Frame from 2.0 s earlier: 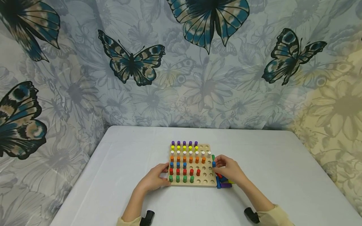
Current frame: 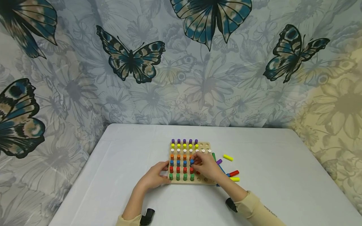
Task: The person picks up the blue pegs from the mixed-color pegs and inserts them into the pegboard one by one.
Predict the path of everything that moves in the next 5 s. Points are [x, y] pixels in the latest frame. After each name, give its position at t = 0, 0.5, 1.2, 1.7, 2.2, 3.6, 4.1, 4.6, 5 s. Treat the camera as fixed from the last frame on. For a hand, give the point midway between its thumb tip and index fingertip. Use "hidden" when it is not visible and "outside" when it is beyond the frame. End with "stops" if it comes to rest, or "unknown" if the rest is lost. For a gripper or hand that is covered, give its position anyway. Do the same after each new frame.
right hand: [196, 164] [196, 165] [198, 164] [203, 162] [214, 161] [226, 169] stops

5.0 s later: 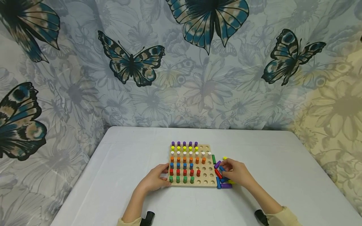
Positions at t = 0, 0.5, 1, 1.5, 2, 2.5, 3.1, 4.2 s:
blue peg: [222, 169] [218, 166] [213, 163] [207, 162] [204, 162] [200, 163] [199, 164] [198, 166]
right hand: [227, 171] [223, 167] [217, 164] [212, 164] [208, 163] [205, 164] [204, 165] [207, 165]

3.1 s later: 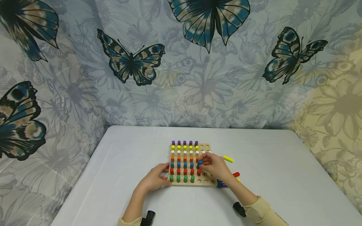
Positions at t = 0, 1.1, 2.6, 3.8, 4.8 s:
right hand: [204, 165] [207, 164] [228, 171] [229, 179] [230, 177]

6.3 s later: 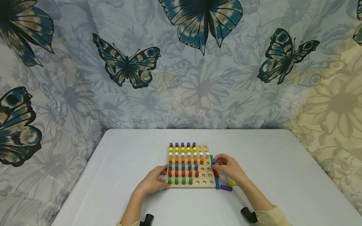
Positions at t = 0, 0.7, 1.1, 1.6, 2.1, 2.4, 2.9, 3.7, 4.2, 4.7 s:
blue peg: [214, 162] [207, 163] [204, 165] stops
right hand: [218, 164] [212, 165] [210, 166] [208, 168] [208, 167] [210, 165] [214, 164] [222, 168] [225, 172] [224, 180]

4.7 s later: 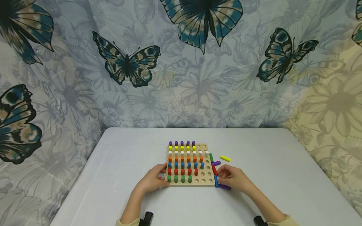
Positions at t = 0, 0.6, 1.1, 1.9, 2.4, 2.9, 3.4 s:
blue peg: [216, 181] [216, 180] [220, 179] [222, 175] [223, 172] [218, 167] [213, 163]
right hand: [223, 178] [221, 181] [225, 180] [227, 177] [227, 174] [223, 169] [217, 165]

